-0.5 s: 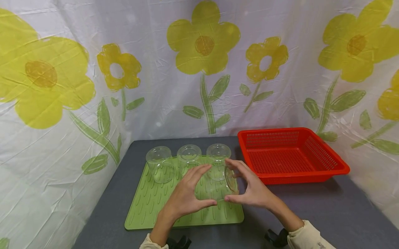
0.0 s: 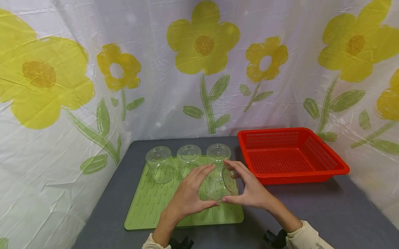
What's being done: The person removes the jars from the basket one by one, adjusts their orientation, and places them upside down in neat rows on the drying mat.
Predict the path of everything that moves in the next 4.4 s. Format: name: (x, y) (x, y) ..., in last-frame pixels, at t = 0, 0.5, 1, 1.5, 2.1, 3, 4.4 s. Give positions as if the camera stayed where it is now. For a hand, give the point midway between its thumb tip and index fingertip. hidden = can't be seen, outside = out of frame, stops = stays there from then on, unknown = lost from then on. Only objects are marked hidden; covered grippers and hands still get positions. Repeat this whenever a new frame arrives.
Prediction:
clear plastic jar: (218, 182) (218, 181) (217, 179) (217, 179) (212, 179) (204, 182) hidden
left hand: (214, 184) (212, 183) (208, 181) (207, 181) (203, 180) (138, 172) unknown
right hand: (219, 178) (218, 178) (220, 177) (217, 175) (213, 175) (205, 177) unknown

